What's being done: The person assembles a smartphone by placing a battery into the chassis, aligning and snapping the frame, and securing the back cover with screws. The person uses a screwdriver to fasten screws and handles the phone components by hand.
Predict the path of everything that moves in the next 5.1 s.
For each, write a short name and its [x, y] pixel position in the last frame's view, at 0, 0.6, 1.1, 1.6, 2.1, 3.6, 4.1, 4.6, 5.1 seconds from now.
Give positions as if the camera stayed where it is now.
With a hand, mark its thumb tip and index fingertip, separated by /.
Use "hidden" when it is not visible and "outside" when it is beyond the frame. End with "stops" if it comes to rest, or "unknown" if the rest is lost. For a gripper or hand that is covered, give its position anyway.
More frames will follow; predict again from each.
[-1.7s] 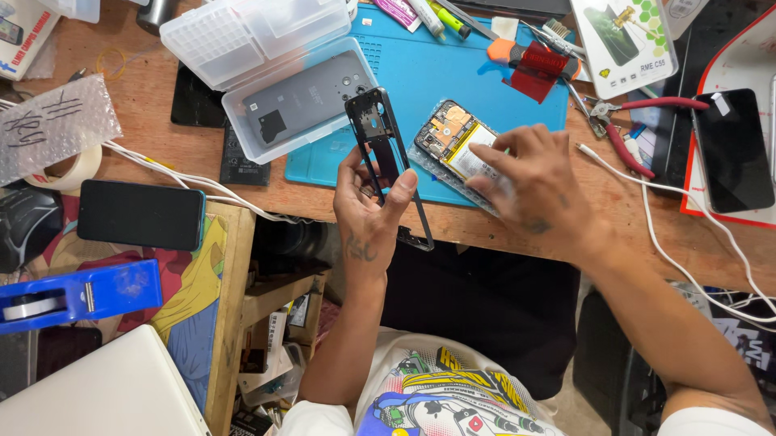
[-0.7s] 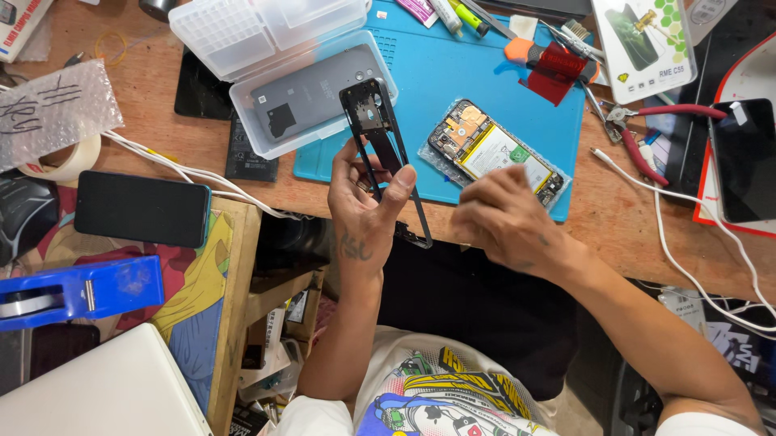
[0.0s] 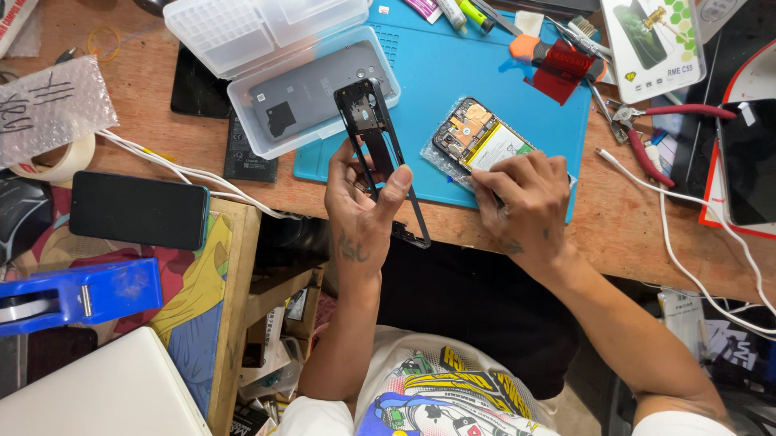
black phone frame: [381, 157] [379, 156] [470, 159] [514, 135] [503, 150] [469, 193] stops
small bubble wrap sleeve: [458, 174] [474, 179] stops
left hand: [409, 173]/[369, 133] [408, 174]/[368, 133] [466, 186]/[482, 112] [422, 147]/[409, 109] [446, 105]/[446, 87] [396, 166]/[412, 146] [401, 162]/[416, 149] stops
right hand: [472, 182]/[479, 176] [445, 337]/[470, 313] [494, 268]/[515, 168] [525, 216]/[591, 124] [522, 214]/[561, 133] [486, 166]/[489, 150] [477, 175]/[478, 151] [472, 175]/[470, 155] [476, 174]/[461, 155]

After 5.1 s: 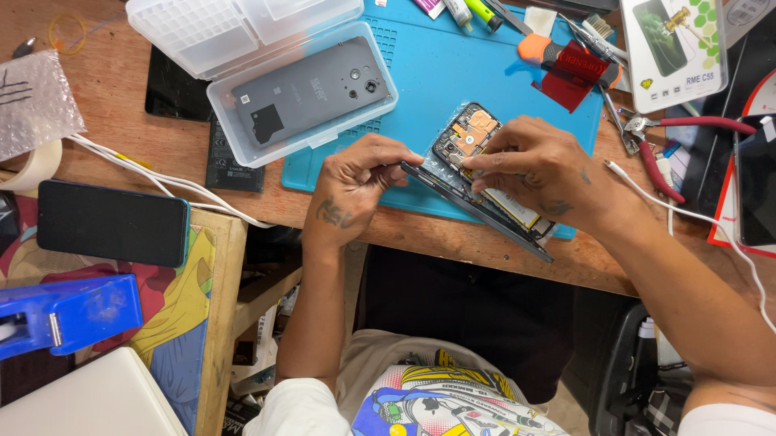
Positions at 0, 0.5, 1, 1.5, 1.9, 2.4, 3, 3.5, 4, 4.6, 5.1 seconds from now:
black phone frame: [474, 211] [484, 202] [485, 197] [483, 196] [499, 179] [510, 158] stops
left hand: [400, 170]/[419, 159] [411, 159]/[427, 146] [412, 153]/[427, 142] [412, 151]/[427, 140] [426, 136]/[437, 128] [441, 115]/[450, 103] [445, 111]/[447, 99] [449, 110]/[450, 102] [453, 116]/[448, 103] [459, 124]/[447, 107] [453, 122]/[453, 104]
right hand: [478, 188]/[463, 168] [513, 175]/[463, 170] [515, 166]/[463, 164] [516, 177]/[467, 165] [556, 137]/[536, 123] [606, 114]/[558, 129] [517, 225]/[551, 138] [507, 223]/[548, 142] [510, 218]/[553, 145] stops

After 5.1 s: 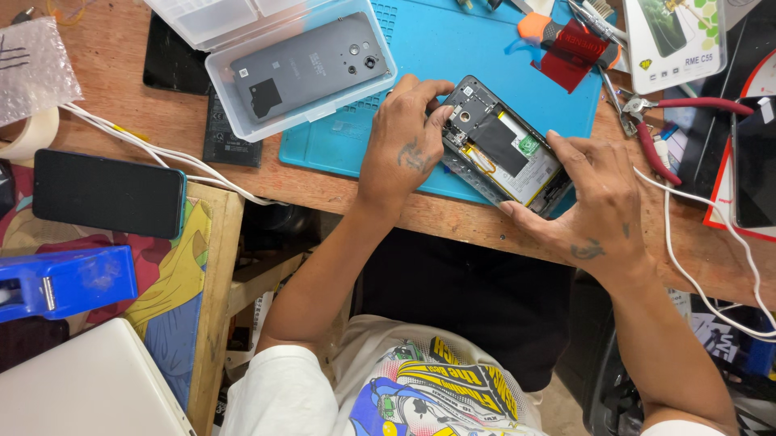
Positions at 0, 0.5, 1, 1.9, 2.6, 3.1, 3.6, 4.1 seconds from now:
black phone frame: [502, 145] [506, 145] [508, 148] [508, 149] [511, 150] [511, 148] [512, 148] [517, 147]
phone chassis with battery: [506, 151] [506, 151] [506, 151] [513, 153] [517, 153] [516, 153] [517, 152] [522, 152]
left hand: [449, 107]/[451, 88] [469, 156]/[475, 138] [474, 171]/[478, 163] [470, 169]/[475, 165] [469, 151]/[460, 114] [477, 155]/[456, 93] [472, 96]/[455, 100] [484, 102]/[463, 99]
right hand: [506, 205]/[552, 133] [510, 206]/[560, 137] [511, 209]/[562, 140] [508, 212]/[566, 143] [547, 196]/[585, 151] [550, 203]/[579, 153] [549, 200]/[574, 162] [547, 206]/[578, 164]

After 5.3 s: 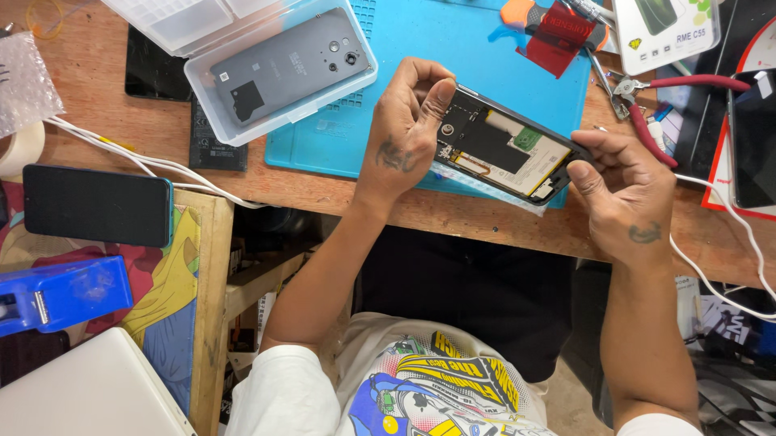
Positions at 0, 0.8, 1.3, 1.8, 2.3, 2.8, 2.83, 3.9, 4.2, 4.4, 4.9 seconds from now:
black phone frame: [506, 145] [516, 144] [509, 142] [514, 146] [515, 143] [522, 138] [523, 137] [540, 182] [534, 178] [531, 177] [526, 174]
phone chassis with battery: [508, 148] [516, 151] [509, 149] [514, 151] [516, 148] [524, 141] [525, 138] [540, 171] [534, 175] [531, 177] [526, 174]
small bubble wrap sleeve: [487, 190] [510, 148] stops
left hand: [454, 83]/[453, 84] [450, 120]/[453, 109] [446, 120]/[449, 112] [448, 117]/[447, 109] [446, 114]/[457, 99] [452, 100]/[448, 66] [448, 101]/[443, 63] [479, 178]/[487, 155] [475, 178]/[485, 157] [470, 179]/[483, 159] [487, 185]/[489, 158]
right hand: [569, 164]/[577, 136] [590, 160]/[600, 152] [575, 146]/[582, 132] [575, 152]/[587, 134] [569, 157]/[582, 135] [606, 141]/[605, 114] [609, 139]/[606, 114] [613, 153]/[566, 159] [603, 158]/[560, 171] [610, 155]/[584, 160] [532, 188]/[530, 160]

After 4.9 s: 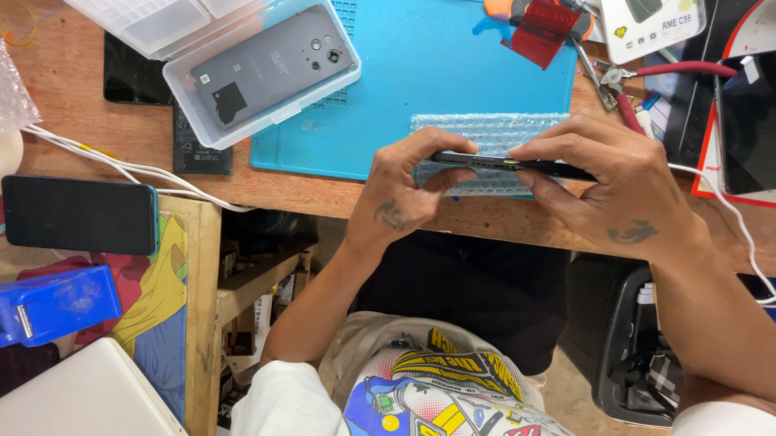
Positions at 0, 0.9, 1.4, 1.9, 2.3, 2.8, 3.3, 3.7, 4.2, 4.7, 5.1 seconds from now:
black phone frame: [514, 165] [506, 165] [502, 163] [502, 165] [497, 158] [496, 156] [504, 156] [509, 154] [529, 156] stops
phone chassis with battery: [514, 165] [506, 165] [502, 163] [502, 165] [497, 158] [496, 156] [504, 156] [509, 154] [529, 157] stops
left hand: [476, 178]/[477, 150] [493, 176]/[496, 155] [492, 172]/[495, 152] [493, 175]/[495, 153] [470, 166]/[470, 142] [463, 162]/[468, 142] [497, 168]/[498, 142] [497, 162]/[499, 146] [516, 161]/[513, 143] [512, 163]/[516, 143] [506, 165]/[511, 145]
right hand: [521, 179]/[517, 150] [515, 173]/[520, 154] [515, 178]/[518, 155] [513, 179]/[516, 154] [508, 172]/[515, 151] [510, 169]/[518, 150] [506, 166]/[520, 145] [516, 172]/[533, 148] [539, 167]/[553, 151] [535, 162]/[552, 142] [536, 164]/[551, 144]

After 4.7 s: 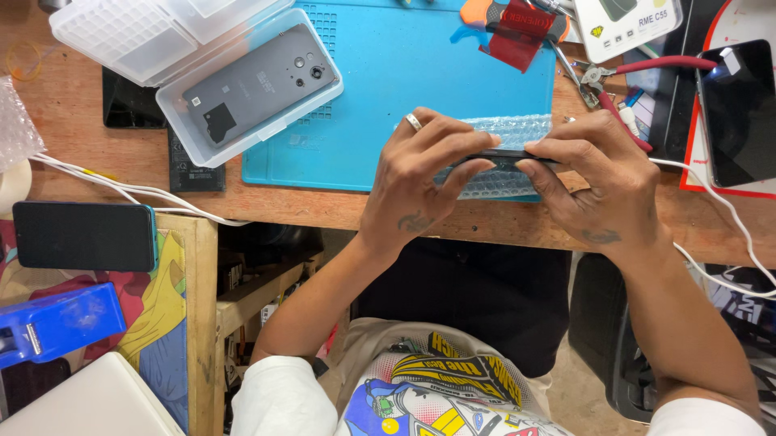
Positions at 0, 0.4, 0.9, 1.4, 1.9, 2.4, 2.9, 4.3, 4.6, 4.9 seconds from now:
black phone frame: [510, 155] [509, 156] [505, 159] [499, 159] [496, 159] [509, 122] [545, 128] [551, 143] [551, 143] [561, 142]
phone chassis with battery: [510, 157] [509, 158] [505, 161] [499, 160] [496, 160] [509, 142] [544, 136] [547, 147] [548, 147] [558, 146]
left hand: [492, 166]/[494, 146] [487, 168]/[489, 148] [493, 167]/[491, 151] [492, 167]/[488, 152] [493, 167]/[488, 154] [442, 152]/[433, 118] [491, 153]/[489, 132] [551, 163]/[546, 132] stops
right hand: [517, 164]/[531, 143] [518, 165]/[530, 146] [516, 168]/[528, 152] [505, 174]/[512, 150] [502, 169]/[505, 147] [553, 150]/[571, 135] [536, 161]/[559, 151] [577, 145]/[596, 128] [573, 147]/[597, 126] [586, 146]/[614, 124]

